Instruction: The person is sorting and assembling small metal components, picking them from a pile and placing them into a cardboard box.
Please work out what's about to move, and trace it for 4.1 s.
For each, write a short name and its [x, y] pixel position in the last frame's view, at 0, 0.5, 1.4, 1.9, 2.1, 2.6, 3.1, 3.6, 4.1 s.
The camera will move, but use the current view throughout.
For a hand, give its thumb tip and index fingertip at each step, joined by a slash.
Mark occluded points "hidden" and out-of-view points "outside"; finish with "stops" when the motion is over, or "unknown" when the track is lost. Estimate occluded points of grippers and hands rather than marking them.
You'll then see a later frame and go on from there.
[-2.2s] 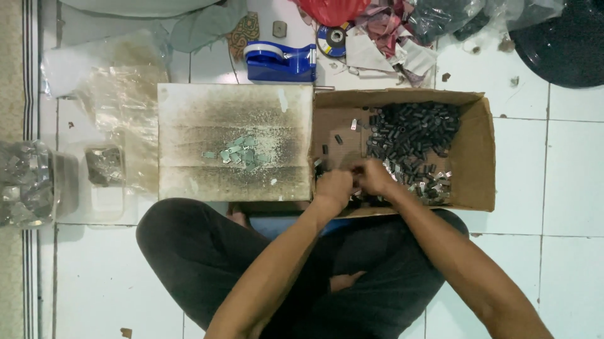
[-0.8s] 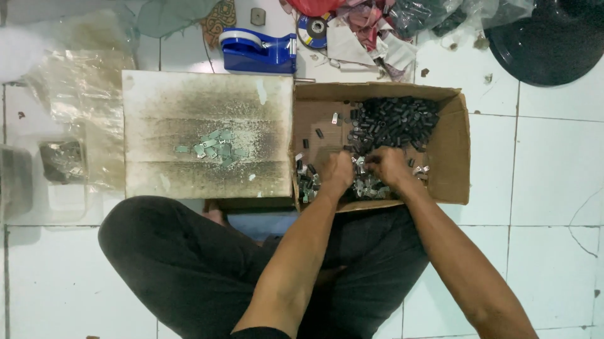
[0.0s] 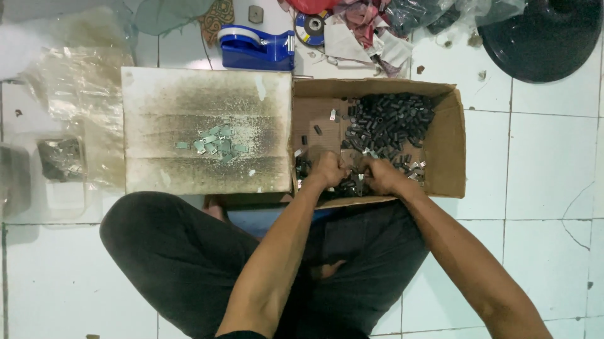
bunch of small metal plates: hidden [353, 171] [358, 164] [265, 133] [245, 132] [227, 134] stops
left hand: [344, 169]/[341, 174] [340, 164]/[340, 164] [346, 155]/[348, 152] [255, 139]/[255, 130] [238, 142]/[228, 125] [330, 155]/[333, 148] [317, 136]/[318, 136] [315, 121]/[317, 124] [316, 122]/[314, 126]
right hand: [365, 180]/[361, 170] [370, 171]/[373, 164] [369, 164]/[365, 150] [264, 135]/[261, 126] [250, 140]/[238, 129] [340, 113]/[345, 99] [345, 114]/[346, 102] [325, 152]/[325, 147] [332, 156]/[334, 153]

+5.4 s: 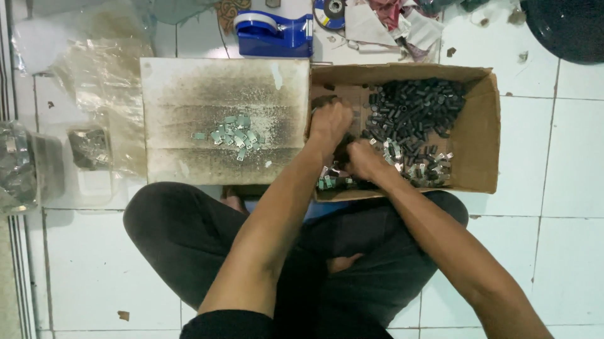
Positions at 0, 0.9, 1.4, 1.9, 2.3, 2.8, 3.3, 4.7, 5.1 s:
left hand: [336, 121]/[337, 123] [335, 169]/[334, 163] [340, 115]/[339, 120] [330, 107]/[329, 113] [327, 161]/[330, 147] [331, 175]/[332, 147] [335, 164]/[332, 166] [354, 161]/[345, 165] [354, 151]/[351, 161]
right hand: [347, 171]/[351, 161] [349, 162]/[349, 156] [336, 142]/[343, 127] [337, 176]/[340, 165] [343, 175]/[331, 145] [344, 171]/[341, 166] [345, 170]/[345, 169] [357, 164]/[353, 156] [359, 161]/[365, 151]

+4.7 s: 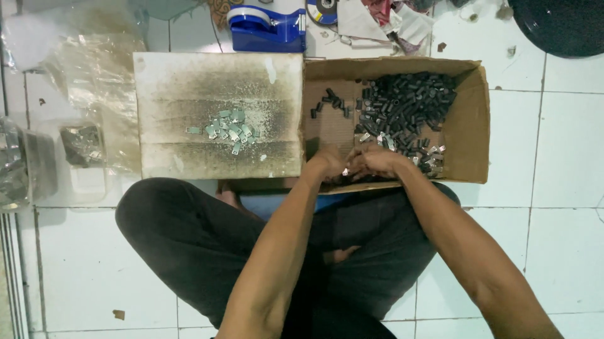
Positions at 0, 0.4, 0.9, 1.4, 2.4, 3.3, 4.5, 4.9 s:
bunch of small metal plates: [346, 170] [352, 160] [350, 145] [252, 120] [225, 131] [229, 120] stops
left hand: [346, 161]/[337, 165] [346, 151]/[344, 161] [341, 144]/[341, 156] [230, 134]/[236, 125] [187, 121]/[177, 107] [323, 147]/[327, 137] [340, 145]/[342, 138] [340, 142]/[341, 137]
right hand: [349, 164]/[345, 157] [351, 160]/[357, 151] [345, 151]/[357, 137] [257, 129]/[248, 109] [229, 120]/[229, 95] [324, 184]/[322, 176] [361, 145]/[359, 135] [346, 147]/[347, 139]

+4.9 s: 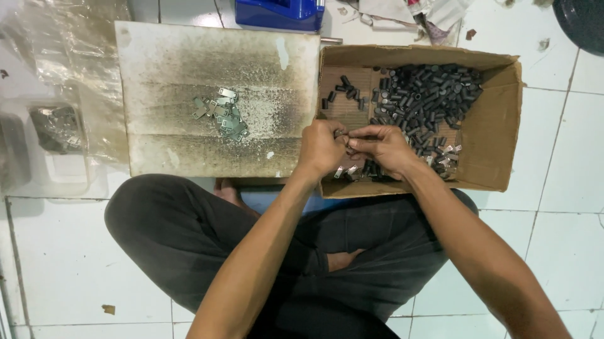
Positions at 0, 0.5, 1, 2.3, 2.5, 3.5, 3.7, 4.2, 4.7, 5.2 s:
bunch of small metal plates: [345, 143] [322, 127] [250, 116] [244, 115] stops
left hand: [346, 139]/[347, 133] [320, 128]/[316, 111] [234, 135]/[235, 99] [343, 168]/[345, 170] [347, 167]/[348, 170] [350, 168]/[351, 174] [352, 171]/[353, 178] [367, 164]/[363, 173] [360, 167]/[361, 173] [370, 165]/[367, 171]
right hand: [352, 144]/[353, 135] [327, 131]/[336, 114] [283, 120]/[265, 95] [368, 181]/[375, 174] [365, 187]/[372, 175] [373, 187]/[377, 180] [372, 179]/[373, 171] [396, 173]/[392, 163] [401, 166]/[395, 160] [384, 181]/[386, 166]

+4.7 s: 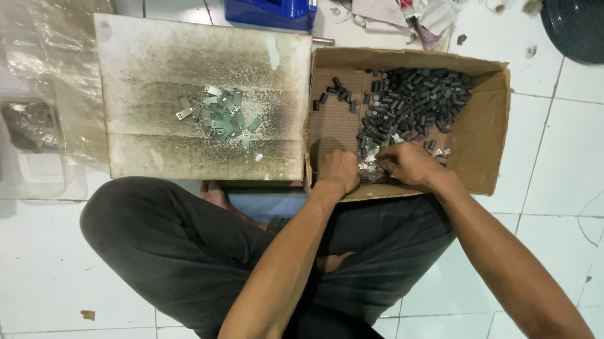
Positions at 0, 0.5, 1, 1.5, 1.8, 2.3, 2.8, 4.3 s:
bunch of small metal plates: hidden hidden hidden hidden hidden [376, 158] [388, 143] [212, 80]
left hand: [347, 168]/[347, 173] [357, 165]/[353, 171] [360, 165]/[354, 171] [353, 166]/[351, 175] [354, 168]/[353, 176] [370, 152]/[372, 151] [389, 151]/[382, 148] [186, 111]/[182, 80]
right hand: [386, 167]/[380, 160] [370, 181]/[372, 166] [371, 181]/[377, 173] [363, 186]/[368, 176] [360, 184]/[368, 176] [383, 166]/[381, 158] [392, 155]/[390, 141] [207, 139]/[198, 75]

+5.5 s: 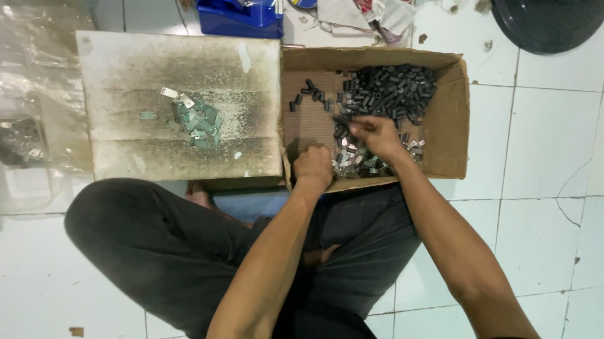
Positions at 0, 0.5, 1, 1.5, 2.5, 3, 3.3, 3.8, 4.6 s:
left hand: [321, 164]/[321, 164] [315, 159]/[315, 161] [319, 162]/[319, 163] [324, 153]/[327, 148] [320, 160]/[322, 167] [329, 160]/[327, 171] [319, 149]/[321, 161] [311, 165]/[314, 166] [309, 158]/[310, 165]
right hand: [351, 132]/[353, 122] [359, 138]/[360, 134] [348, 147]/[347, 136] [359, 133]/[367, 124] [348, 168]/[348, 159] [343, 173]/[347, 163] [355, 161]/[356, 156] [338, 165]/[336, 163] [340, 167]/[342, 159]

